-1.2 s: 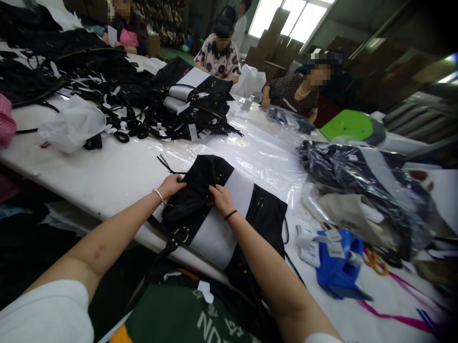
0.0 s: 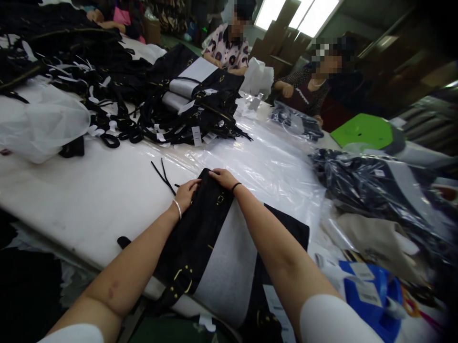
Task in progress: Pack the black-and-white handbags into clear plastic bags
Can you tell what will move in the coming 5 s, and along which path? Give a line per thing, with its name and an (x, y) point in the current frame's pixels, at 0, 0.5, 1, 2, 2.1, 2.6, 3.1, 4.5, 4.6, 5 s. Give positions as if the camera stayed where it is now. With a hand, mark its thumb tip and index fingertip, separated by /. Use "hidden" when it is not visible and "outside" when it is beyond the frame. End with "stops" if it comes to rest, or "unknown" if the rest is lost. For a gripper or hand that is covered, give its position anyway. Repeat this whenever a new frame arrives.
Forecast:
black handbag with white band: (230, 257) (231, 254) (235, 252) (233, 250) (231, 254) (220, 236) (225, 233) (244, 248) (255, 259) (269, 281)
left hand: (200, 182)/(202, 181) (200, 188)/(200, 188) (188, 214)/(184, 195) (207, 203)/(209, 188) (200, 204)/(201, 190) (199, 201)/(197, 187) (198, 201)/(196, 185) (202, 204)/(199, 188) (218, 231)/(222, 211) outside
right hand: (208, 174)/(209, 179) (204, 174)/(202, 167) (201, 175)/(201, 168) (200, 176)/(200, 167) (200, 176)/(200, 168) (290, 200)/(283, 190) (307, 223)/(293, 226) outside outside outside

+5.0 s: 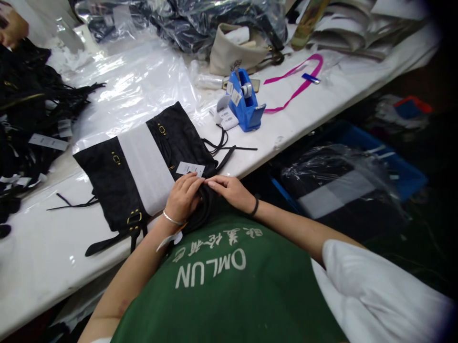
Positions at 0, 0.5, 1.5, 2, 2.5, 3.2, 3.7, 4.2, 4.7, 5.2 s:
black handbag with white band: (145, 169) (154, 164) (141, 172) (142, 170) (142, 166) (151, 173) (147, 175) (155, 176) (155, 170) (156, 172)
left hand: (201, 192)/(207, 179) (171, 166)/(173, 160) (194, 207)/(201, 193) (141, 187)/(142, 179) (107, 178)/(93, 168) (113, 210)/(110, 207) (110, 155)/(100, 149) (111, 152)/(109, 147) (142, 130)/(144, 127) (136, 123)/(132, 124)
right hand: (208, 183)/(203, 185) (197, 182)/(195, 168) (183, 171)/(180, 159) (190, 170)/(193, 164) (200, 133)/(203, 130) (211, 154)/(211, 154) (161, 111)/(159, 98) (173, 130)/(173, 119) stops

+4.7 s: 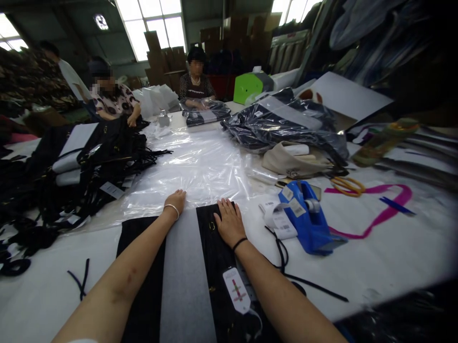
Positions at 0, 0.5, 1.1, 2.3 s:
black handbag with white band: (186, 274) (186, 275) (186, 285) outside
clear plastic bag: (192, 171) (194, 172) (196, 171) (167, 289)
left hand: (185, 198)/(187, 194) (183, 192)/(179, 192) (173, 132)/(172, 136) outside
right hand: (216, 213)/(218, 201) (217, 213)/(219, 201) (217, 212)/(218, 201) (155, 295)/(154, 301)

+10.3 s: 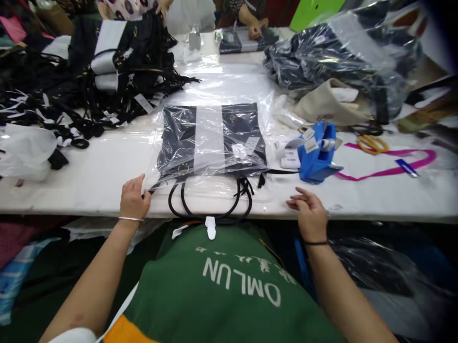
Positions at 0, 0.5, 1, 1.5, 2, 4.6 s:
black handbag with white band: (210, 143) (208, 140) (205, 129) (205, 140) stops
clear plastic bag: (210, 150) (208, 142) (198, 148) (199, 167) stops
left hand: (149, 188)/(146, 176) (163, 184)/(162, 175) (135, 189)/(137, 187) (129, 194)/(129, 194) (169, 210)/(173, 213) (134, 211)/(137, 194)
right hand: (293, 196)/(291, 187) (206, 170)/(199, 158) (210, 153)/(206, 143) (257, 195)/(262, 177) (272, 195)/(277, 180) unknown

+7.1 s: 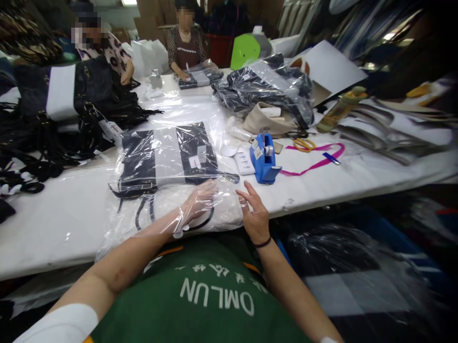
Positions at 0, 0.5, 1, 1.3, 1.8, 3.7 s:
black handbag with white band: (168, 160) (167, 164) (169, 164) (168, 167) (168, 167) (173, 174)
left hand: (213, 194)/(217, 191) (228, 176)/(225, 173) (222, 166)/(221, 164) (220, 174)/(224, 173) (223, 174)/(226, 174) unknown
right hand: (243, 201)/(240, 190) (259, 215)/(248, 210) (251, 230)/(241, 227) (254, 237)/(238, 232) (236, 150)/(235, 150) (245, 199)/(241, 193)

